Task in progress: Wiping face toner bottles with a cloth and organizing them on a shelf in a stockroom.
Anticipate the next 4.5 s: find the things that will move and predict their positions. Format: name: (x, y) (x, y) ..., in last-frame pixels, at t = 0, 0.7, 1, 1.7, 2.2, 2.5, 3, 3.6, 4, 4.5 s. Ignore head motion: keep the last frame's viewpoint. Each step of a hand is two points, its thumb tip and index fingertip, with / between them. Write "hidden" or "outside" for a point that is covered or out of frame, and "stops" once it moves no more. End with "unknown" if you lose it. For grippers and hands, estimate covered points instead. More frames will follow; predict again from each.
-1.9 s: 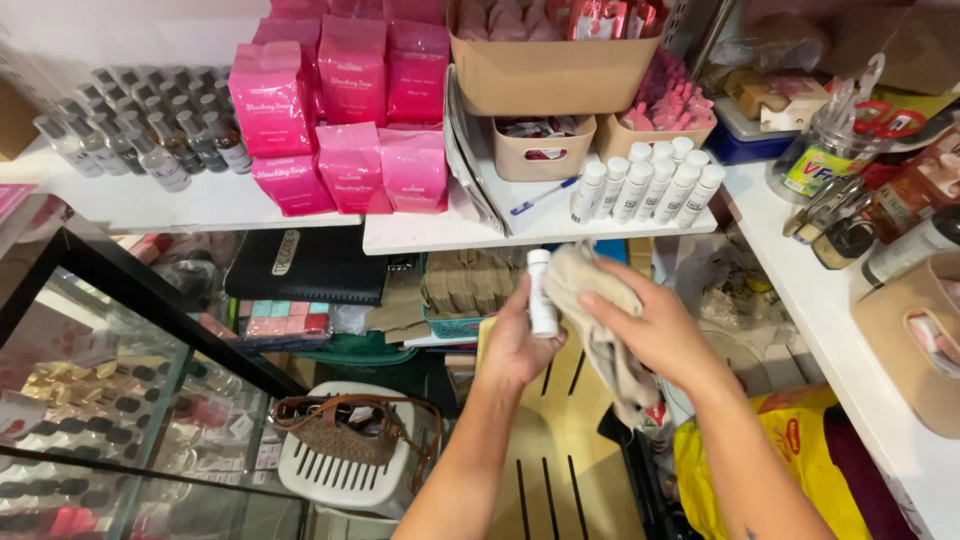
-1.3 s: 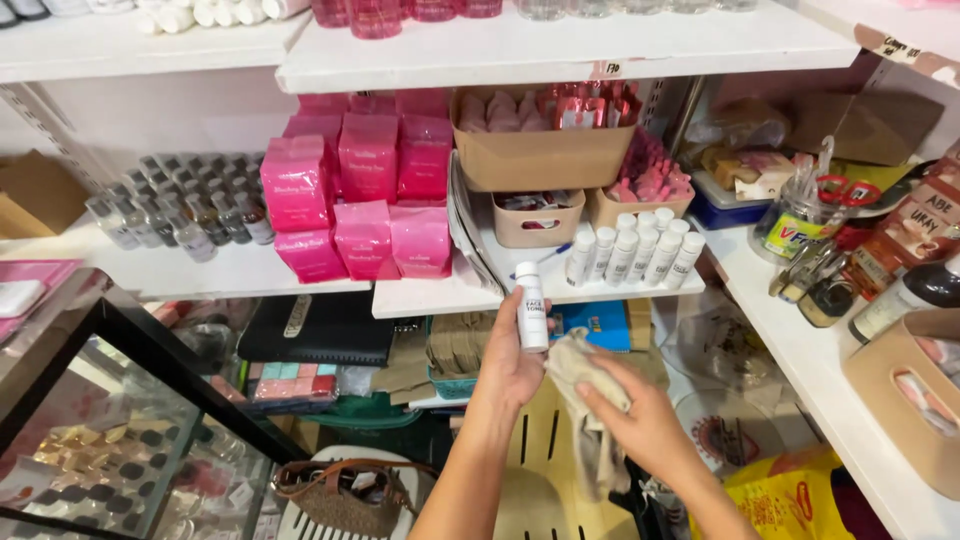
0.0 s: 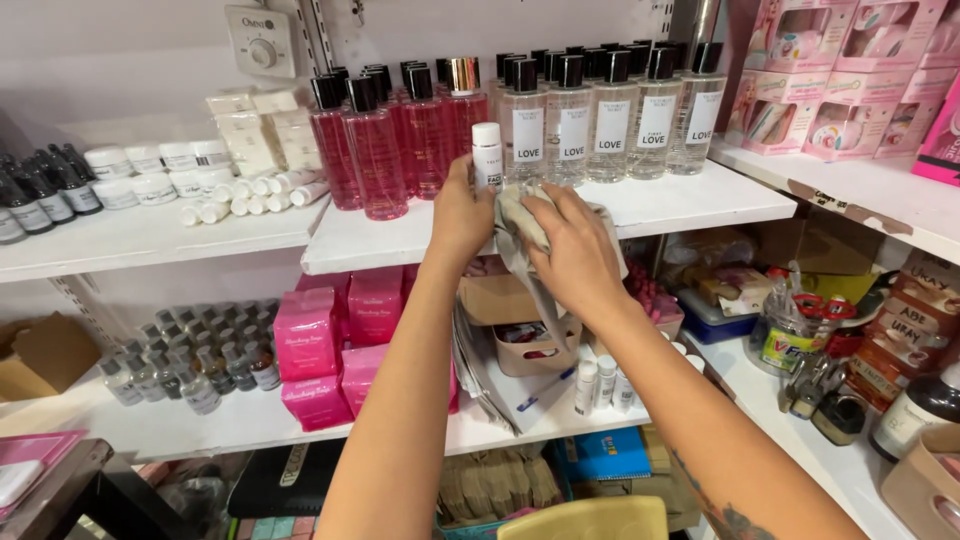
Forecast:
beige cloth: (531, 247) (741, 398) (765, 530) (604, 520) outside outside (632, 531) (660, 521) outside (596, 500)
white face toner bottle: (585, 386) (585, 386) (606, 396) (596, 458) (588, 507) (582, 539) outside outside (585, 519) outside
left hand: (490, 187)/(474, 155) (599, 399)/(579, 369) (616, 413)/(588, 383) (603, 515)/(623, 517) (569, 531)/(599, 528) (564, 518)/(592, 520) (622, 533)/(657, 527) (610, 510)/(637, 511) (566, 494)/(590, 509) (592, 502)/(614, 497)
right hand: (528, 240)/(525, 196) (782, 385)/(758, 365) (787, 451)/(759, 434) (592, 507)/(599, 472) outside/(581, 513) outside outside/(635, 507) (659, 509)/(659, 482) outside outside/(599, 490)

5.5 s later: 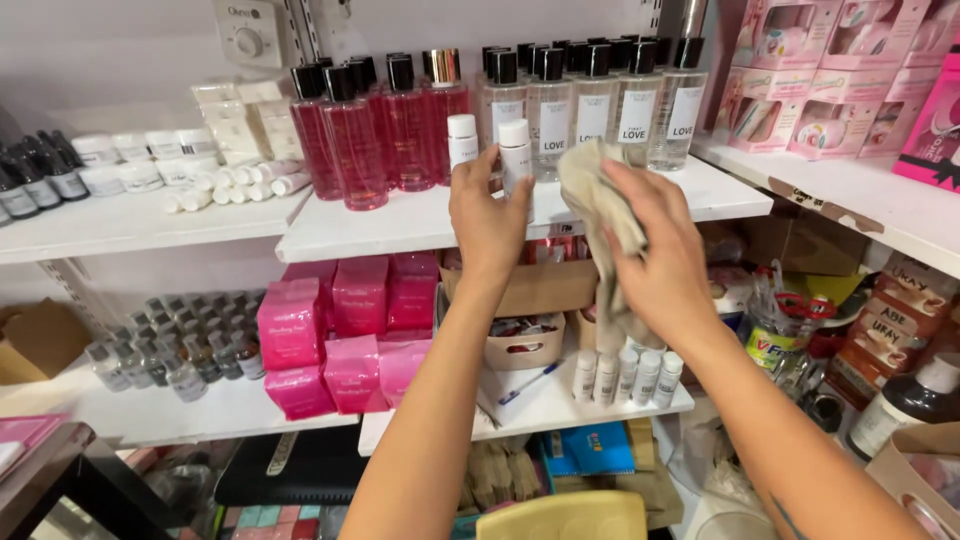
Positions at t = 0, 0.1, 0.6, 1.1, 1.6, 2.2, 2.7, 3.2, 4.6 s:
beige cloth: (603, 218) (594, 205) (553, 202) (554, 208) (544, 203) (765, 462) (720, 504) (721, 518) outside
white face toner bottle: (463, 150) (463, 150) (461, 154) (458, 156) (453, 158) (484, 189) stops
white face toner bottle: (516, 159) (515, 155) (512, 157) (497, 157) (481, 157) (511, 186) stops
white face toner bottle: (585, 375) (585, 375) (585, 375) (585, 375) (585, 375) (585, 375) (599, 378) (570, 393) (550, 509)
left hand: (532, 178)/(496, 144) (528, 177)/(494, 144) (471, 184)/(432, 146) (472, 195)/(440, 166) (470, 202)/(436, 169) (591, 389)/(581, 359) (600, 405)/(580, 364) (594, 400)/(571, 384) (523, 507)/(544, 491)
right hand: (607, 229)/(608, 166) (598, 215)/(588, 160) (507, 213)/(536, 180) (486, 209)/(522, 180) (482, 218)/(513, 173) (817, 429)/(745, 401) (753, 472)/(708, 466) (736, 521)/(737, 476) outside

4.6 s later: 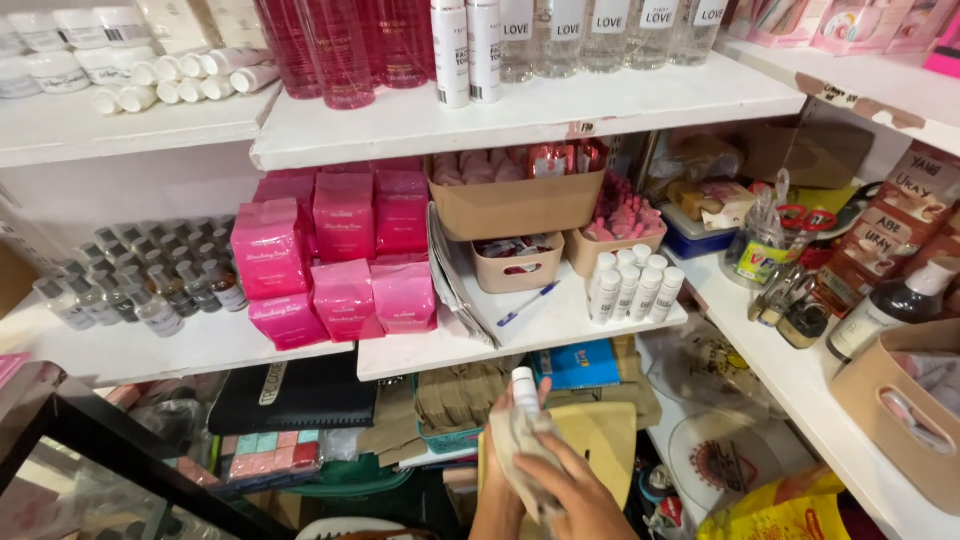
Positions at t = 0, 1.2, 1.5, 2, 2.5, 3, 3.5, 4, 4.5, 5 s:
beige cloth: (522, 453) (593, 366) (536, 419) (583, 353) (602, 363) (564, 90) (505, 88) (491, 85) (488, 90) (659, 144)
white face toner bottle: (485, 48) (485, 48) (485, 48) (485, 48) (485, 48) (485, 48) (458, 40) (451, 39) (445, 36) (478, 53)
white face toner bottle: (526, 396) (556, 387) (535, 375) (578, 396) (495, 247) (395, 42) (401, 45) (397, 47) (390, 44) (418, 59)
left hand: (502, 395)/(522, 381) (540, 363)/(568, 364) (518, 376)/(539, 377) (560, 361)/(581, 361) (489, 234)/(508, 226) (417, 49)/outside (439, 98)/(387, 27) (423, 86)/(396, 52) (432, 93)/(367, 28) (418, 62)/(328, 21)
right hand: (560, 498)/(520, 443) (579, 355)/(570, 319) (574, 468)/(533, 415) (585, 368)/(575, 326) (620, 380)/(590, 330) (574, 92)/(558, 28) (452, 93)/(487, 52) (441, 92)/(473, 64) (438, 101)/(473, 66) (677, 143)/(663, 110)

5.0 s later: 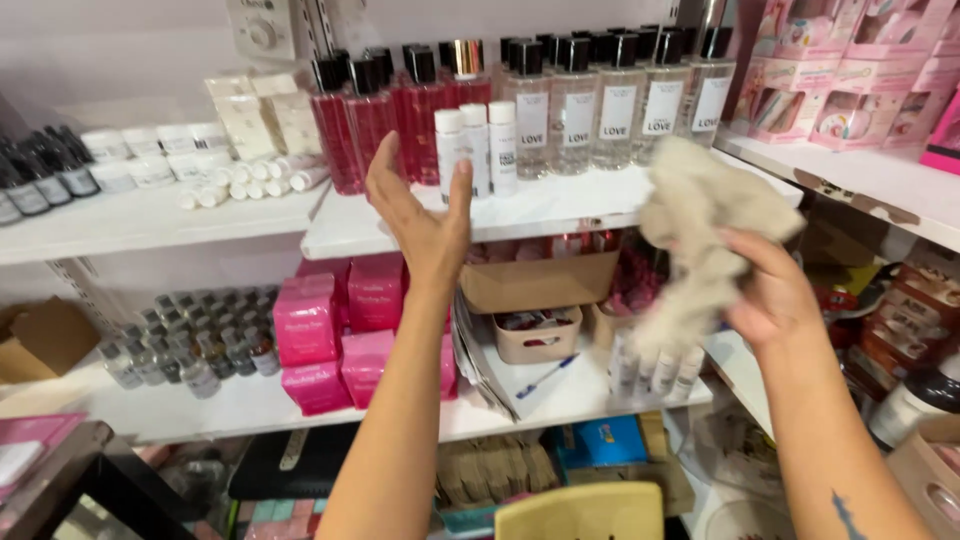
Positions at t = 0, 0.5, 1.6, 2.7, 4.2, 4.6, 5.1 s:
beige cloth: (705, 233) (793, 455) (698, 445) (596, 496) (624, 469) outside (620, 491)
white face toner bottle: (622, 370) (622, 370) (654, 474) hidden (632, 535) (591, 469) (604, 467)
left hand: (472, 168)/(393, 136) (653, 386)/(628, 349) (643, 460)/(657, 455) (574, 484)/(606, 472) (609, 480)/(643, 479) (578, 448)/(602, 460) (598, 468)/(617, 462)
right hand: (726, 233)/(707, 200) (849, 432)/(782, 413) (686, 433)/(681, 411) outside/(596, 491) (646, 521)/(619, 467) outside/(671, 528) outside/(625, 492)

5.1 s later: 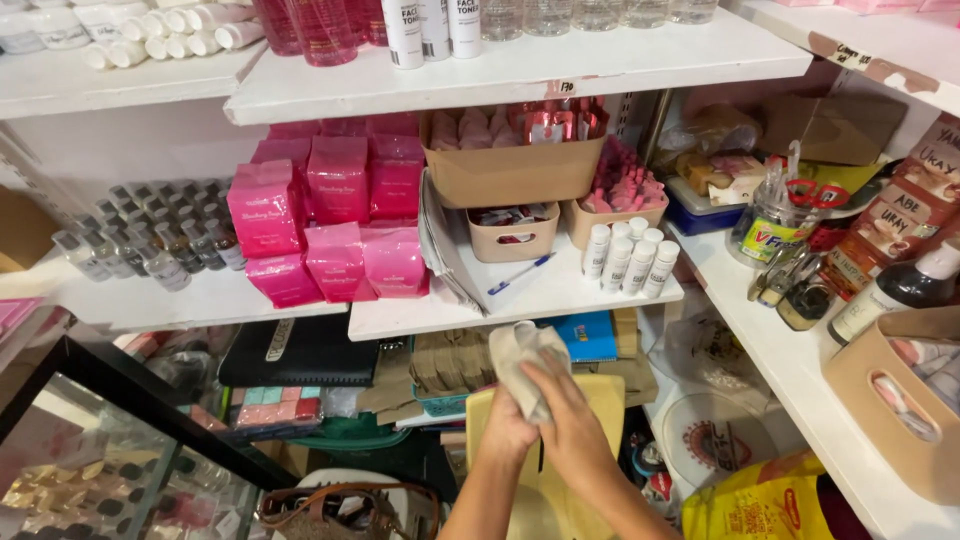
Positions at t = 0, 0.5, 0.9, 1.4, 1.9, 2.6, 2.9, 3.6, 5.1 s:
beige cloth: (525, 363) (570, 326) (519, 360) (589, 335) (564, 434) (514, 360) (603, 442) (540, 375) (646, 223)
white face toner bottle: (525, 349) (538, 347) (526, 329) (563, 355) (533, 333) (524, 335) (520, 336) (530, 315) (472, 65)
left hand: (522, 351)/(541, 345) (515, 330)/(542, 327) (512, 342)/(533, 340) (544, 327)/(567, 323) (516, 320)/(544, 324) (517, 342)/(531, 336) (499, 318)/(524, 309) (519, 324)/(545, 323) (493, 73)/(458, 44)
right hand: (545, 413)/(527, 363) (557, 325)/(558, 283) (534, 405)/(522, 360) (577, 317)/(579, 286) (574, 445)/(559, 395) (536, 396)/(520, 346) (591, 439)/(586, 415) (566, 417)/(545, 363) (642, 218)/(643, 153)

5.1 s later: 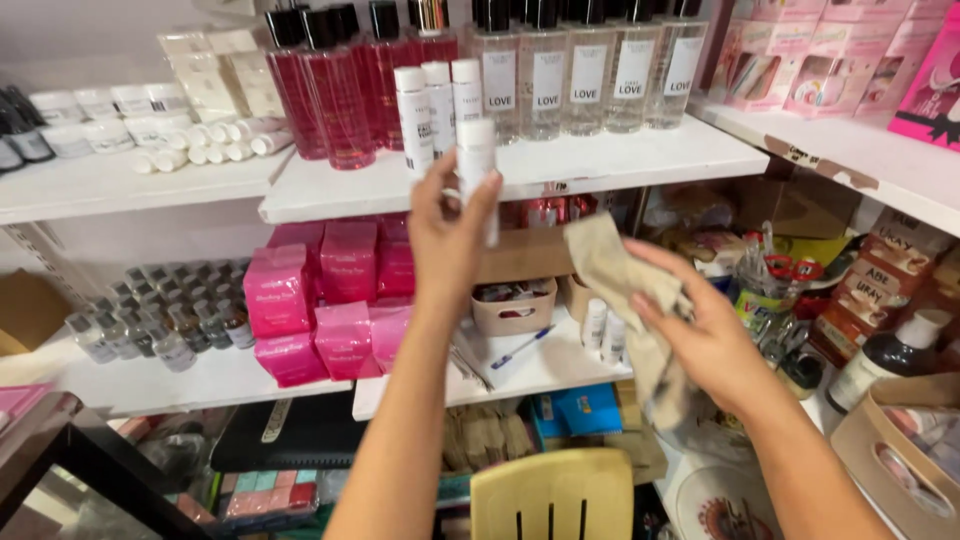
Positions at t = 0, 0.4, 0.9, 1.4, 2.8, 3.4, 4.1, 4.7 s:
beige cloth: (633, 307) (509, 135) (481, 123) (475, 137) (473, 127) (494, 141) (770, 401) (757, 466)
white face toner bottle: (477, 174) (428, 123) (435, 124) (432, 122) (438, 124) (442, 129) (442, 129) hidden
left hand: (494, 181)/(465, 156) (443, 134)/(408, 111) (450, 157)/(417, 164) (439, 171)/(385, 141) (435, 169)/(401, 160) (442, 162)/(392, 145) (586, 341)/(580, 311) (642, 367)/(644, 313)
right hand: (629, 303)/(626, 247) (511, 119)/(517, 78) (462, 147)/(487, 96) (431, 178)/(488, 109) (459, 148)/(482, 115) (472, 133)/(482, 118) (808, 367)/(757, 345) (774, 428)/(728, 424)

